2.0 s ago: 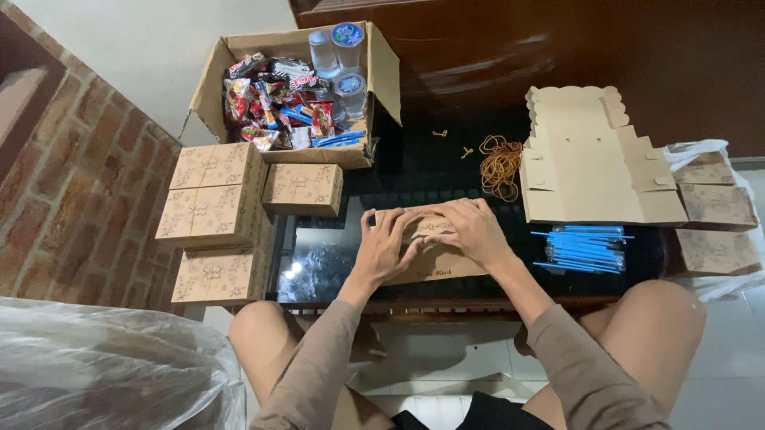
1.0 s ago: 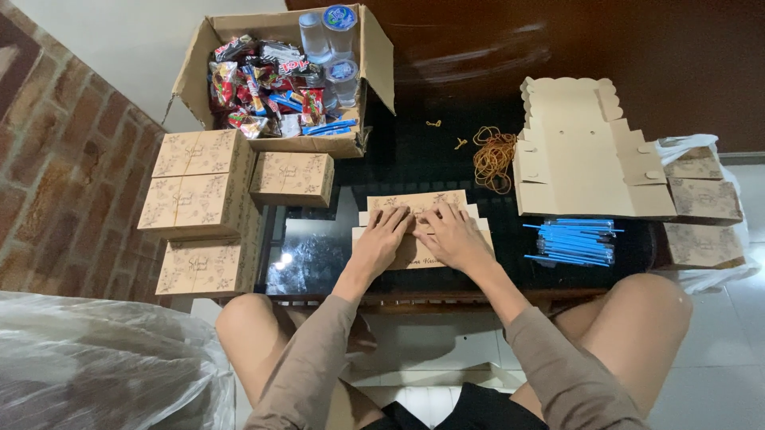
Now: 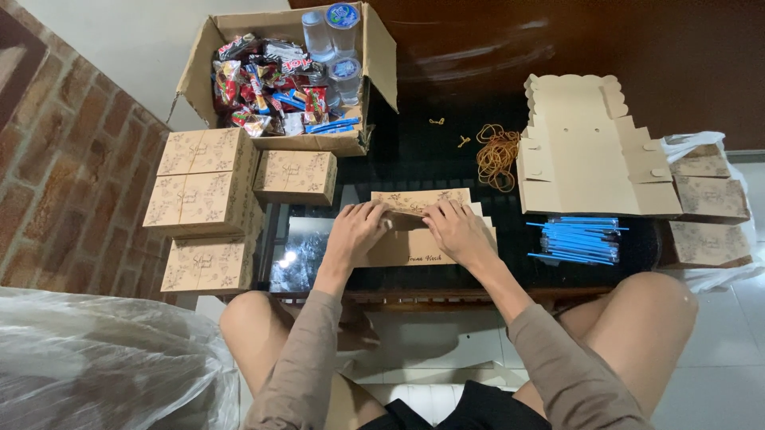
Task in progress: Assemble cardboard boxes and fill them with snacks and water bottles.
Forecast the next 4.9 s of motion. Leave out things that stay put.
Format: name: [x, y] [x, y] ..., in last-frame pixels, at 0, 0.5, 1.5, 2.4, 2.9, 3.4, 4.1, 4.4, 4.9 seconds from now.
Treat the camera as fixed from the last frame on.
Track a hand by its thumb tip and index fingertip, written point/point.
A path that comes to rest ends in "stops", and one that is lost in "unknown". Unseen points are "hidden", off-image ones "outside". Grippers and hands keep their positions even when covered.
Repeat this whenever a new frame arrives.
left hand: [383, 222]/[386, 209] [383, 228]/[380, 216] [392, 234]/[384, 225] [410, 247]/[379, 201] [396, 221]/[385, 213] [380, 208]/[365, 173] [385, 213]/[386, 185] [392, 212]/[387, 187] [429, 285]/[418, 233]
right hand: [425, 221]/[428, 214] [425, 220]/[429, 214] [443, 218]/[447, 192] [428, 230]/[440, 199] [450, 222]/[449, 205] [455, 198]/[459, 186] [451, 209]/[439, 182] [426, 239]/[423, 213] [428, 262]/[427, 212]

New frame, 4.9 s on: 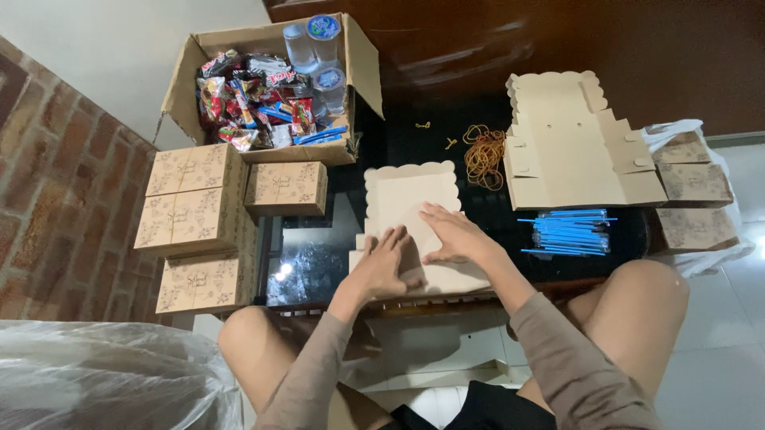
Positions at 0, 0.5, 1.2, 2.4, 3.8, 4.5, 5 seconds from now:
brown cardboard snack box blank with scalloped lid: [416, 234] [410, 211] [413, 208] [408, 207] stops
left hand: [424, 287]/[410, 236] [418, 255]/[409, 230] [418, 252]/[407, 227] [415, 243]/[425, 216] [415, 239]/[420, 214] [427, 244]/[417, 214] [424, 247]/[419, 217]
right hand: [422, 265]/[418, 215] [435, 233]/[427, 214] [509, 226]/[494, 225] [413, 259]/[422, 236] [420, 248]/[425, 215] [426, 299]/[444, 265] [424, 259]/[440, 229]

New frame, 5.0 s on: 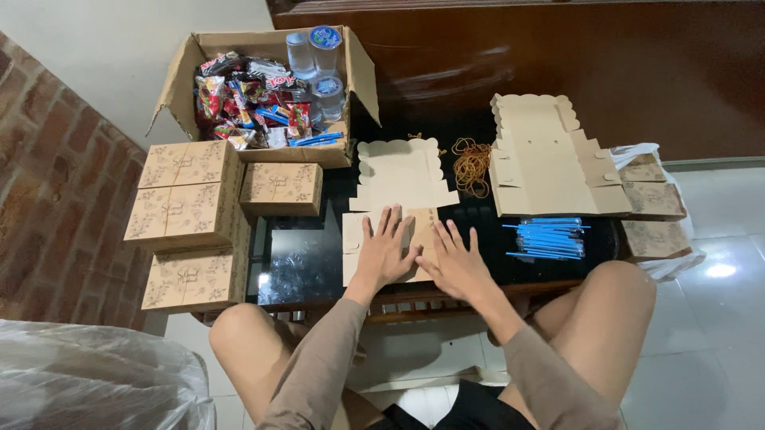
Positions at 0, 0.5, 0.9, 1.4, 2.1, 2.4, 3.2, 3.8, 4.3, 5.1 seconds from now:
right hand: [418, 260]/[432, 232] [430, 241]/[443, 207] [435, 230]/[442, 205] [428, 245]/[423, 220] [426, 224]/[426, 196] [426, 225]/[436, 191] [418, 201]/[418, 175] [418, 182]/[436, 157] [417, 183]/[415, 158] [433, 240]/[429, 211]

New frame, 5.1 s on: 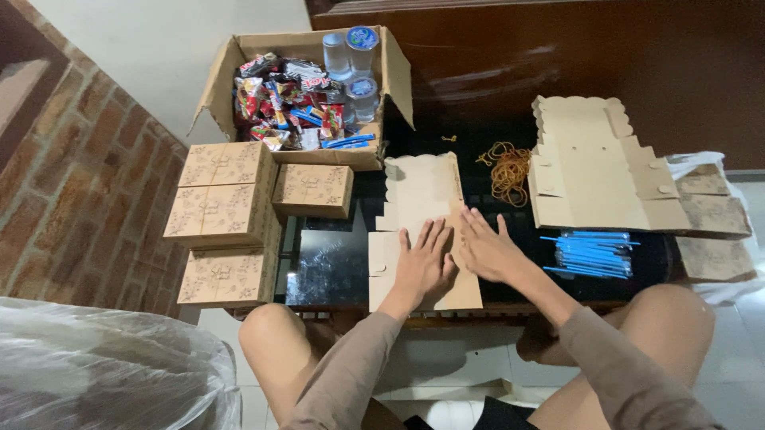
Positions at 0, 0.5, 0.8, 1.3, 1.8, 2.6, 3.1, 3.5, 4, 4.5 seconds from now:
brown cardboard snack box blank with scalloped lid: [424, 231] [423, 232] [428, 230] [438, 233] [437, 234] [439, 231] [447, 215] [456, 203] stops
left hand: [448, 257]/[450, 228] [447, 256]/[443, 222] [404, 236]/[408, 212] [416, 244]/[418, 215] [417, 247]/[421, 217] [419, 244]/[422, 219] [443, 261]/[444, 239] [398, 245]/[377, 223] [398, 260]/[389, 235] [415, 253]/[385, 241]
right hand: [462, 251]/[459, 219] [469, 297]/[463, 256] [391, 323]/[396, 273] [429, 263]/[448, 232] [436, 257]/[447, 225] [443, 275]/[457, 240] [441, 291]/[432, 252] [436, 252]/[440, 226] stops

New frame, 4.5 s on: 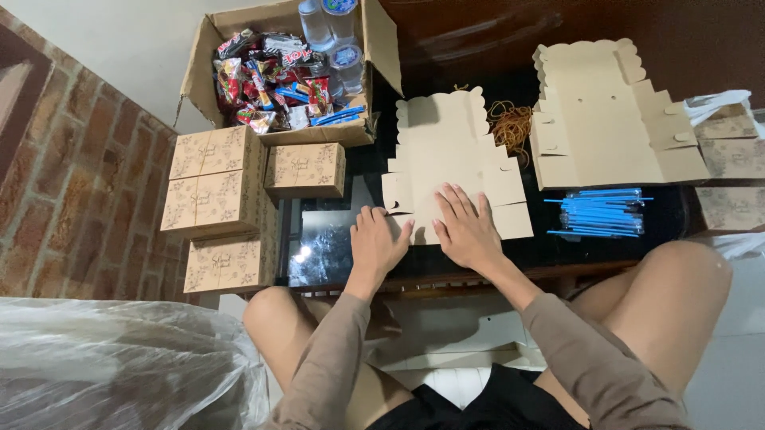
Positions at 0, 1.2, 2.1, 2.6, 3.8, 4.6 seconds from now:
brown cardboard snack box blank with scalloped lid: [451, 170] [449, 172] [451, 170] [452, 171] [452, 172] [450, 198]
left hand: [412, 226]/[383, 216] [421, 230]/[423, 221] [445, 267]/[420, 233] [422, 232]/[406, 206] [435, 235]/[418, 208] [429, 226]/[412, 202]
right hand: [432, 220]/[435, 196] [438, 212]/[438, 192] [436, 222]/[435, 195] [436, 223]/[434, 194] [435, 224]/[433, 194] [435, 258]/[434, 232]

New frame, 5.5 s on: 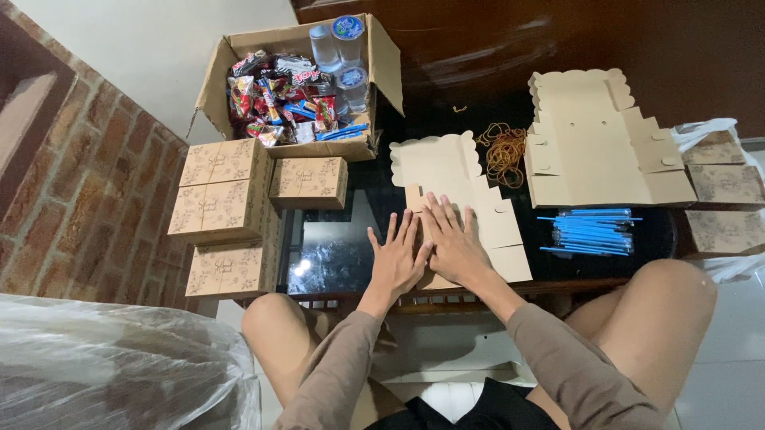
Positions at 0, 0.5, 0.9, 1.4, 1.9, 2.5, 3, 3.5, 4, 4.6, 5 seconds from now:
brown cardboard snack box blank with scalloped lid: [448, 213] [448, 220] [446, 234] [447, 234] [450, 235] stops
left hand: [430, 244]/[417, 217] [429, 240]/[412, 216] [422, 235]/[402, 213] [412, 235]/[391, 207] [409, 234]/[401, 209] [404, 236]/[403, 209] [400, 220]/[400, 202] [402, 202]/[396, 179] [400, 193]/[394, 167] [412, 191]/[400, 169] [441, 230]/[417, 199]
right hand: [433, 246]/[423, 208] [429, 258]/[423, 221] [420, 275]/[424, 242] [417, 253]/[422, 237] [415, 258]/[423, 226] [410, 238]/[405, 208] [414, 241]/[410, 211] [415, 239]/[410, 212] [417, 241]/[411, 216] [453, 248]/[440, 220] [448, 245]/[438, 220]

